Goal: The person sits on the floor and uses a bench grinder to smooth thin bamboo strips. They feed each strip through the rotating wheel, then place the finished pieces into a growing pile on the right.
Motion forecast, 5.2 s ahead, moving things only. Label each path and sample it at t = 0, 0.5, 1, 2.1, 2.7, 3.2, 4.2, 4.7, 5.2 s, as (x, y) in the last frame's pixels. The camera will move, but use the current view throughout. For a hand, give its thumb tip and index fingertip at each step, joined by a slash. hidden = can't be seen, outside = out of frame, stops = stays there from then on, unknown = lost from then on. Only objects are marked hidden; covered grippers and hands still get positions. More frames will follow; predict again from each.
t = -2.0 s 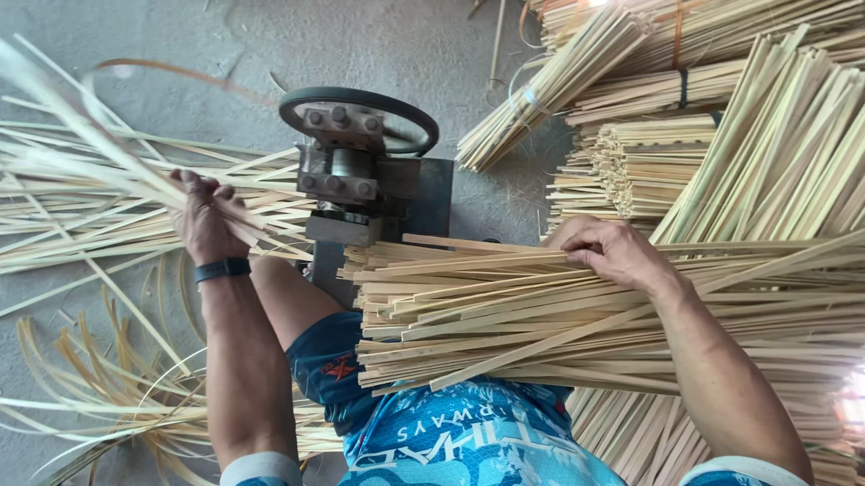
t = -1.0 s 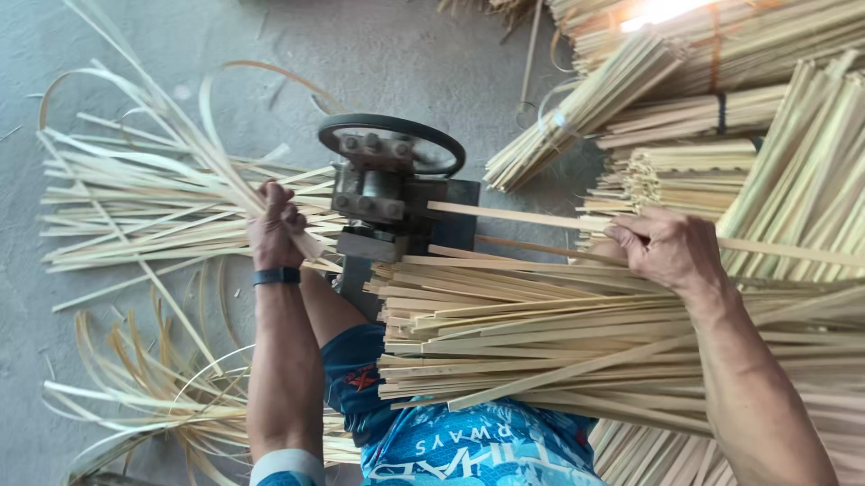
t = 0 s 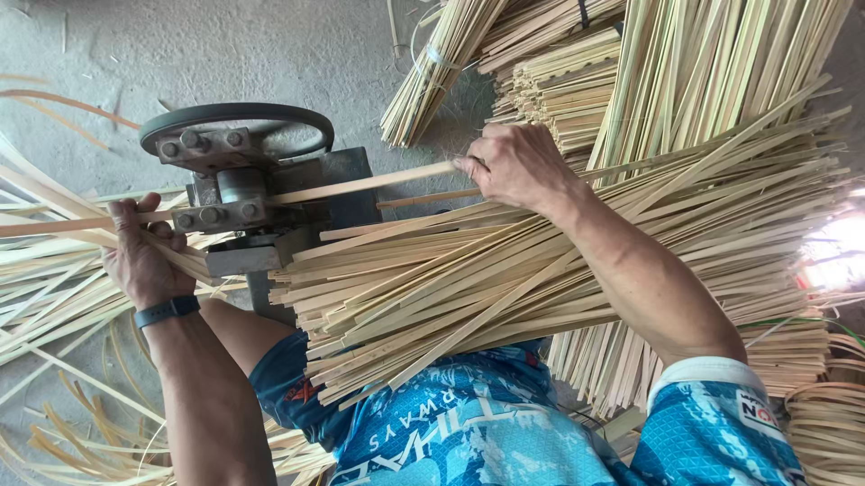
bunch of thin shaved bamboo strips: (74, 209) (36, 216) (40, 236) (46, 214) (9, 259) (25, 260) (44, 233) (24, 253) (22, 255)
flat bamboo strip: (230, 207) (10, 247) hidden hidden hidden hidden hidden hidden hidden
flat bamboo strip: hidden hidden (524, 147) outside hidden hidden hidden hidden hidden
flat bamboo strip: hidden hidden hidden hidden (518, 150) (475, 159) outside hidden hidden
flat bamboo strip: hidden hidden hidden hidden hidden hidden hidden (492, 195) (515, 182)
left hand: (109, 205)/(133, 209) (90, 214)/(110, 214) (98, 233)/(122, 232) (124, 220)/(146, 214) (64, 260)/(97, 247) (88, 257)/(115, 250) (116, 227)/(146, 226) (76, 245)/(105, 234) (67, 252)/(98, 238)
right hand: (459, 165)/(479, 169) (517, 291)/(519, 276) (429, 185)/(425, 172) (444, 221)/(445, 194) (488, 171)/(491, 162) (435, 173)/(460, 178) (468, 220)/(467, 201) (458, 215)/(453, 213) (467, 213)/(465, 209)

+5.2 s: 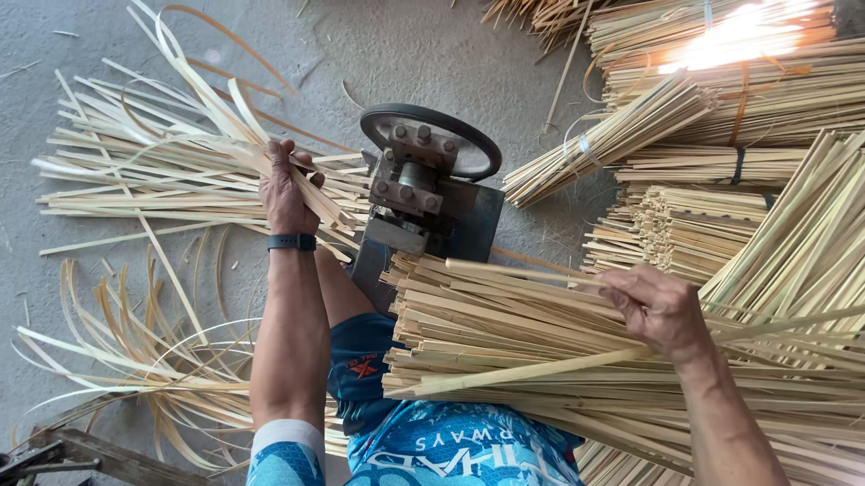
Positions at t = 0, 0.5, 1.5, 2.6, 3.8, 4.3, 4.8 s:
bunch of thin shaved bamboo strips: (241, 131) (234, 129) (268, 122) (231, 136) (264, 124) (274, 114) (270, 114)
flat bamboo strip: (662, 289) (662, 291) (478, 216) hidden hidden hidden hidden
flat bamboo strip: hidden hidden hidden hidden (573, 235) (253, 140) (159, 137)
left hand: (270, 146)/(290, 147) (257, 145)/(281, 141) (322, 151)/(331, 158) (265, 149)/(278, 150) (325, 162)/(319, 155) (318, 153)/(329, 157) (311, 146)/(322, 154)
right hand: (601, 291)/(597, 286) (588, 281)/(594, 276) (543, 234)/(562, 249) (592, 301)/(592, 295) (525, 222)/(547, 242) (537, 232)/(550, 238) (521, 378)/(515, 361)

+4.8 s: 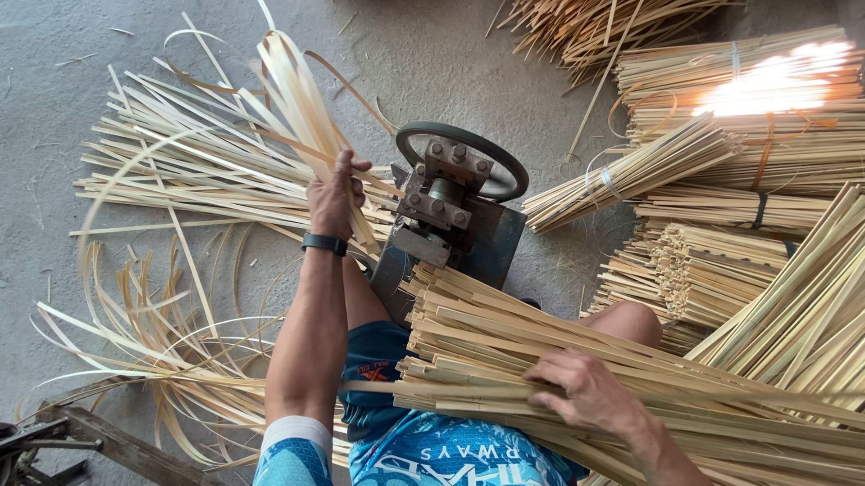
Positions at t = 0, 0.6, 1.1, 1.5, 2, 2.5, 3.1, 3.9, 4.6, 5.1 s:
bunch of thin shaved bamboo strips: (308, 119) (261, 127) (290, 123) (304, 119) (304, 114) (256, 122) (302, 127) (303, 120) (265, 130) (274, 124)
flat bamboo strip: hidden (648, 303) (652, 284) (540, 249) (265, 127) hidden hidden hidden hidden hidden
flat bamboo strip: hidden hidden hidden hidden hidden (678, 307) (548, 249) (251, 112) hidden hidden
left hand: (344, 152)/(353, 161) (287, 157)/(303, 153) (327, 159)/(334, 158) (347, 157)/(355, 162) (341, 147)/(353, 157) (280, 135)/(300, 137) (347, 158)/(350, 162) (343, 151)/(356, 159) (303, 150)/(316, 151) (301, 154)/(321, 154)
right hand: (530, 400)/(525, 382) (664, 312)/(666, 307) (646, 287)/(653, 296) (639, 282)/(655, 295) (585, 335)/(582, 318) (611, 286)/(612, 280) (570, 261)/(579, 264) (582, 355)/(575, 341) (615, 334)/(605, 331) (612, 330)/(617, 305)

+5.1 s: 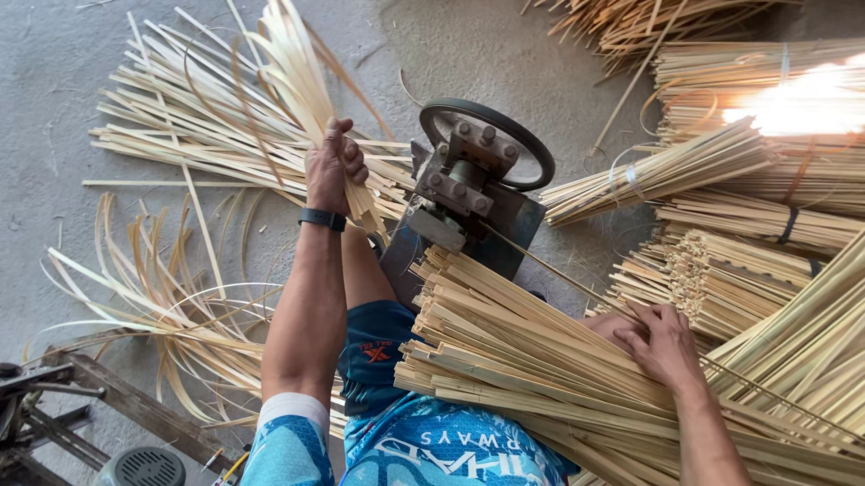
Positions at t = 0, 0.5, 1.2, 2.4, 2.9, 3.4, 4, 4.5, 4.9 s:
bunch of thin shaved bamboo strips: (305, 88) (312, 91) (328, 97) (305, 92) (312, 90) (330, 95) (326, 91) (294, 88) (290, 99)
flat bamboo strip: hidden (674, 343) (607, 260) (242, 52) hidden hidden hidden hidden hidden
flat bamboo strip: (662, 335) (675, 353) (672, 357) (689, 312) (671, 285) (581, 253) (300, 97) hidden hidden
flat bamboo strip: hidden hidden hidden hidden hidden hidden hidden (673, 346) (676, 304)
left hand: (330, 122)/(349, 125) (334, 122)/(352, 125) (378, 141)/(373, 134) (338, 123)/(352, 126) (355, 129)/(362, 141) (380, 139)/(383, 143) (371, 132)/(375, 133) (331, 117)/(347, 123) (332, 128)/(339, 134)
right hand: (624, 333)/(631, 309) (641, 344)/(639, 334) (616, 278)/(633, 271) (651, 302)/(655, 303) (632, 279)/(639, 271) (621, 270)/(636, 284) (589, 338)/(592, 330) (628, 331)/(619, 327) (620, 284)/(620, 276)

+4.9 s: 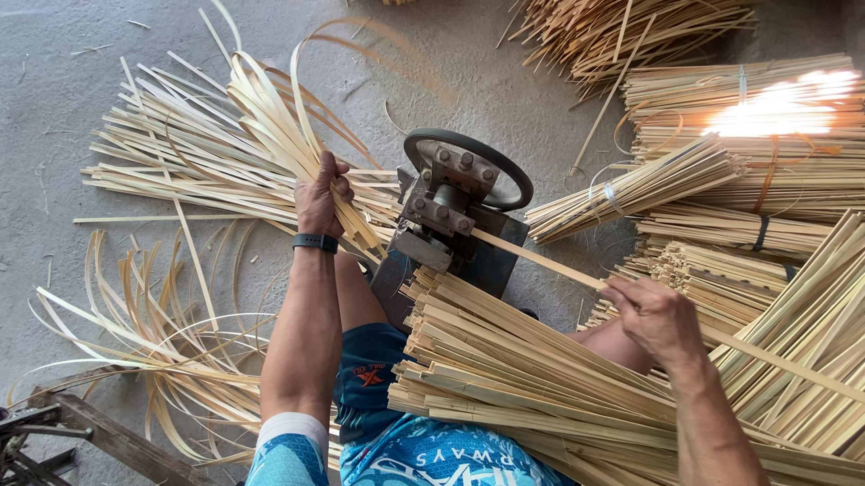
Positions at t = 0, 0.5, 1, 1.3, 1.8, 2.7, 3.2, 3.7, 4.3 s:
bunch of thin shaved bamboo strips: (284, 128) (312, 129) (316, 120) (305, 117) (277, 119) (301, 117) (301, 119) (302, 121) (316, 123)
flat bamboo strip: (662, 313) (531, 255) (261, 115) (213, 97) hidden hidden hidden hidden hidden
flat bamboo strip: hidden hidden hidden hidden (648, 373) (659, 330) (726, 317) (677, 312) (570, 267)
left hand: (325, 154)/(331, 160) (363, 163)/(362, 162) (364, 160)/(367, 162) (345, 149)/(352, 155) (310, 147)/(317, 149) (342, 157)/(345, 155) (338, 151)/(341, 148) (346, 156)/(345, 150) (367, 162)/(363, 160)
right hand: (607, 295)/(607, 287) (608, 294)/(617, 292) (590, 358)/(587, 353) (599, 366)/(596, 348) (612, 352)/(611, 352) (670, 339)/(667, 333) (715, 326)/(712, 310) (653, 304)/(654, 299) (597, 281)/(600, 279)

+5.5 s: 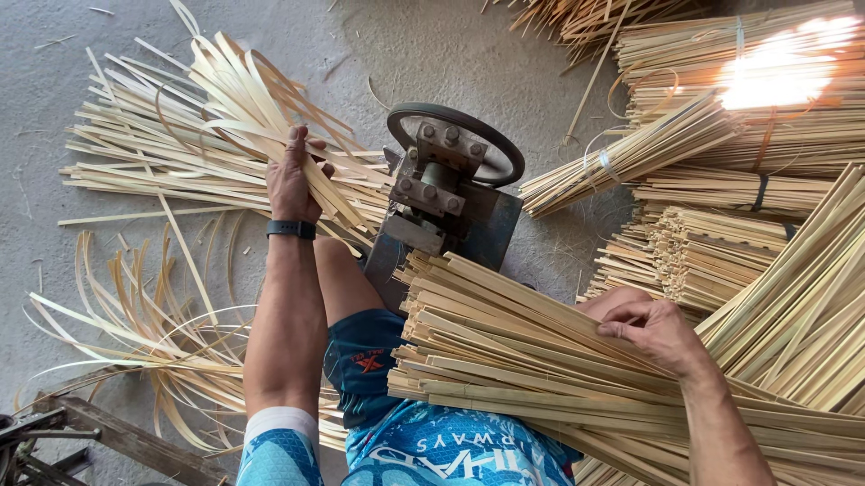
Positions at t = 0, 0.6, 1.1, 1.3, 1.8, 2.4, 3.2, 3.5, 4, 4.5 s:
bunch of thin shaved bamboo strips: (254, 108) (254, 109) (278, 109) (295, 114) (289, 111) (272, 104) (261, 112) (279, 113) (284, 112) (295, 103)
flat bamboo strip: hidden (690, 265) (648, 271) (601, 255) (314, 143) (179, 84) hidden hidden hidden hidden
flat bamboo strip: hidden hidden hidden hidden hidden (709, 286) (667, 278) (589, 253) (306, 146) (223, 98)
left hand: (297, 130)/(305, 136) (286, 129)/(299, 130) (326, 149)/(328, 147) (350, 152)/(347, 149) (342, 146)/(343, 147) (318, 135)/(327, 140) (306, 148)/(320, 150) (339, 152)/(335, 148) (340, 149)/(345, 153) (340, 139)/(345, 139)
right hand: (602, 330)/(597, 328) (695, 267)/(704, 256) (582, 260)/(582, 254) (594, 256)/(603, 262) (599, 269)/(604, 267) (707, 284)/(692, 290) (620, 260)/(617, 263) (572, 246)/(576, 255) (584, 257)/(597, 260) (598, 354)/(601, 338)

